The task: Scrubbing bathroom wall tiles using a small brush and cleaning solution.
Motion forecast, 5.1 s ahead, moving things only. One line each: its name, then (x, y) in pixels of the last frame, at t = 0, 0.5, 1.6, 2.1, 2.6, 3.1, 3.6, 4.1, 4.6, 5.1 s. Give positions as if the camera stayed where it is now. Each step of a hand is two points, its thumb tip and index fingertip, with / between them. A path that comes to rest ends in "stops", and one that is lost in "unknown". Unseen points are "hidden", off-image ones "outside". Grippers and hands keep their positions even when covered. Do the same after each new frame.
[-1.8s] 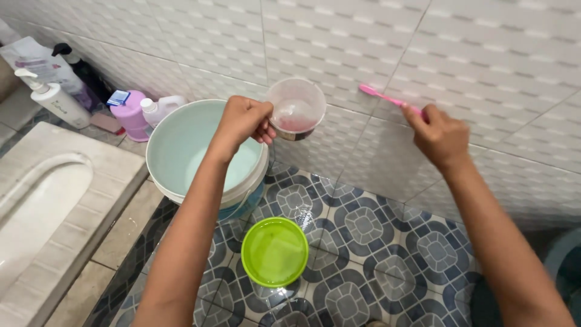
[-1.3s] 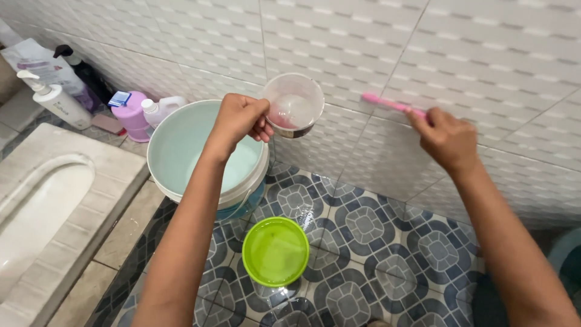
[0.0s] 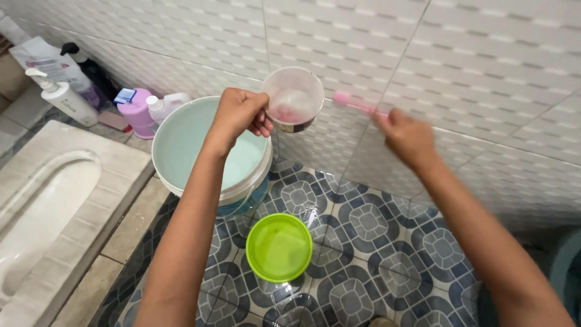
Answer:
clear plastic cup: (293, 100) (294, 104) (298, 109) (317, 123) (333, 138) (334, 139) (336, 139) (339, 124) (332, 113) (323, 112)
pink toothbrush: (371, 110) (365, 110) (412, 100) (403, 92) (359, 149) (370, 146) (453, 76) outside outside outside
left hand: (264, 99)/(262, 115) (265, 103)/(263, 120) (269, 107)/(268, 124) (296, 121)/(291, 138) (319, 136)/(308, 142) (314, 135)/(311, 149) (314, 133)/(310, 150) (313, 119)/(310, 138) (303, 110)/(299, 129) (295, 111)/(291, 129)
right hand: (394, 112)/(376, 105) (392, 115)/(373, 107) (433, 113)/(413, 109) (416, 113)/(405, 108) (382, 149)/(364, 145) (391, 153)/(374, 147) (466, 95)/(457, 89) outside outside outside

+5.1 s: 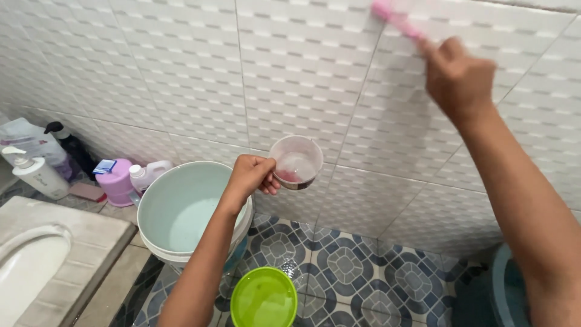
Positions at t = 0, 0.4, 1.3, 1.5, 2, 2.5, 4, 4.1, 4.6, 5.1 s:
pink toothbrush: (416, 34) (392, 31) (362, 38) (356, 39) (467, 40) (459, 52) (462, 60) (474, 70) (466, 77) (389, 132)
right hand: (449, 44)/(434, 38) (424, 38)/(405, 26) (421, 29)/(413, 32) (385, 53)/(370, 48) (461, 64)/(450, 56) (438, 68)/(434, 57) (442, 66)/(448, 53) (453, 76)/(454, 68) (451, 86)/(453, 75) (404, 145)/(394, 136)

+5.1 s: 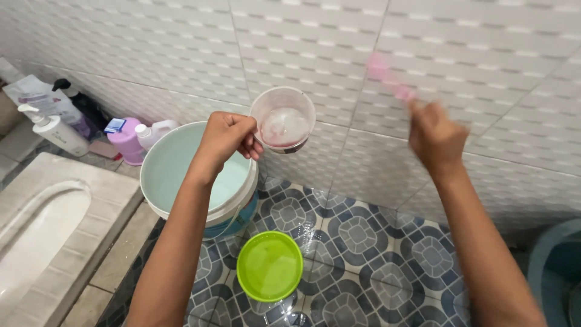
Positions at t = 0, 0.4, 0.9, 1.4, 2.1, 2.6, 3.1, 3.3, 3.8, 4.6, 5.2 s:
clear plastic cup: (282, 120) (281, 115) (280, 114) (280, 116) (272, 117) (292, 124) (279, 119) (273, 119) (265, 117) (263, 117) (273, 122)
pink toothbrush: (405, 93) (459, 61) (402, 103) (403, 91) (503, 36) (497, 27) (409, 36) (483, 24) (492, 22) (356, 128) (383, 126)
left hand: (252, 122)/(251, 139) (250, 119)/(249, 136) (251, 119)/(249, 136) (248, 119)/(246, 136) (242, 121)/(241, 138) (262, 125)/(261, 143) (249, 123)/(247, 141) (243, 123)/(242, 140) (236, 122)/(236, 140) (233, 122)/(234, 138) (242, 127)/(242, 143)
right hand: (423, 109)/(411, 97) (463, 87)/(452, 76) (424, 120)/(407, 110) (426, 111)/(409, 98) (484, 67)/(480, 47) (487, 59)/(488, 35) (426, 68)/(422, 53) (465, 52)/(466, 30) (468, 44)/(465, 22) (381, 136)/(365, 124) (403, 132)/(392, 128)

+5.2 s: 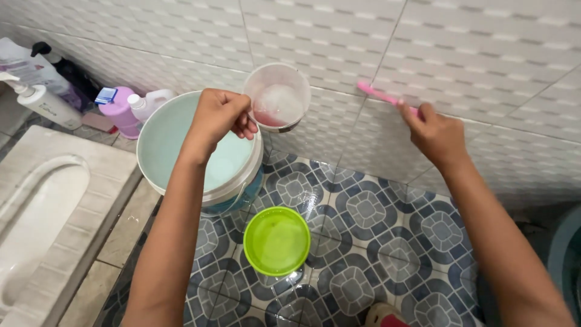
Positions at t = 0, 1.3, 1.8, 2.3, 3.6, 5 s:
clear plastic cup: (277, 97) (341, 154) (339, 140) (336, 141) (320, 130) (329, 127)
pink toothbrush: (396, 101) (366, 159) (386, 142) (458, 66) (532, 3) outside
left hand: (244, 103)/(245, 120) (330, 154)/(315, 156) (318, 136)/(316, 151) (314, 136)/(311, 152) (294, 127)/(290, 145) (299, 125)/(295, 143)
right hand: (417, 107)/(405, 103) (393, 163)/(372, 158) (406, 151)/(397, 145) (476, 86)/(469, 81) (521, 41)/(528, 11) (548, 6)/outside

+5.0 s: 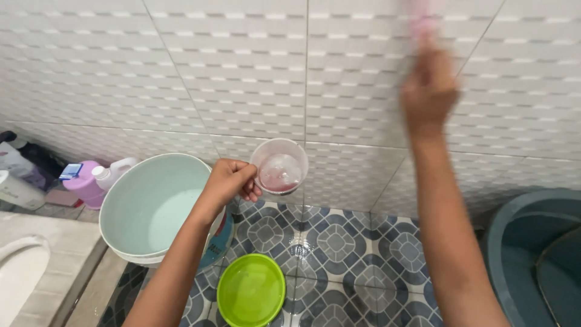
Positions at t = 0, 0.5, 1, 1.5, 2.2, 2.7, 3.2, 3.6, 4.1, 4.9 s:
clear plastic cup: (279, 166) (288, 171) (308, 151) (273, 123) (271, 126) (280, 130) (283, 120) stops
pink toothbrush: (424, 29) (372, 49) (393, 33) outside outside outside outside outside outside outside
left hand: (252, 169)/(250, 186) (264, 171)/(263, 187) (290, 149)/(291, 165) (252, 128)/(256, 146) (255, 123)/(257, 143) (261, 124)/(263, 143) (262, 121)/(268, 138) (264, 117)/(268, 137) (265, 121)/(269, 140) (262, 122)/(268, 142)
right hand: (421, 56)/(420, 33) (383, 79)/(379, 54) (399, 64)/(401, 47) outside (340, 3)/outside (379, 9)/outside (433, 16)/outside (429, 10)/outside (413, 1)/outside (404, 1)/outside

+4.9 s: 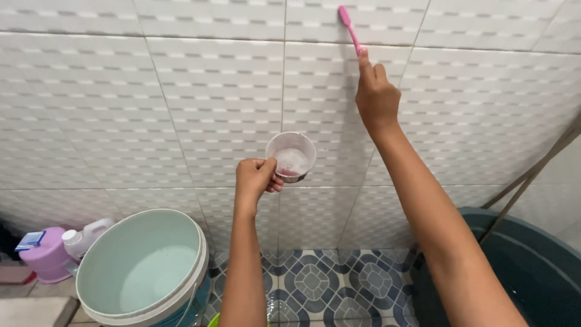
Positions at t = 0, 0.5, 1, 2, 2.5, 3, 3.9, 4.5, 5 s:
clear plastic cup: (291, 156) (297, 158) (296, 158) (284, 168) (279, 162) (268, 161) (264, 160) (268, 164) (264, 167)
pink toothbrush: (358, 45) (368, 18) (409, 64) (374, 76) (377, 73) (401, 99) (300, 128) (324, 141) (315, 148)
left hand: (274, 160)/(279, 176) (279, 160)/(283, 176) (278, 158)/(281, 173) (263, 165)/(264, 181) (258, 163)/(258, 179) (248, 163)/(249, 179) (241, 163)/(243, 178) (246, 165)/(247, 179) (243, 168)/(245, 181)
right hand: (372, 70)/(371, 48) (377, 49)/(378, 20) (397, 86)/(402, 73) (370, 96)/(374, 80) (365, 86)/(367, 72) (383, 113)/(384, 102) (325, 141)/(314, 125) (344, 154)/(333, 139) (336, 154)/(329, 147)

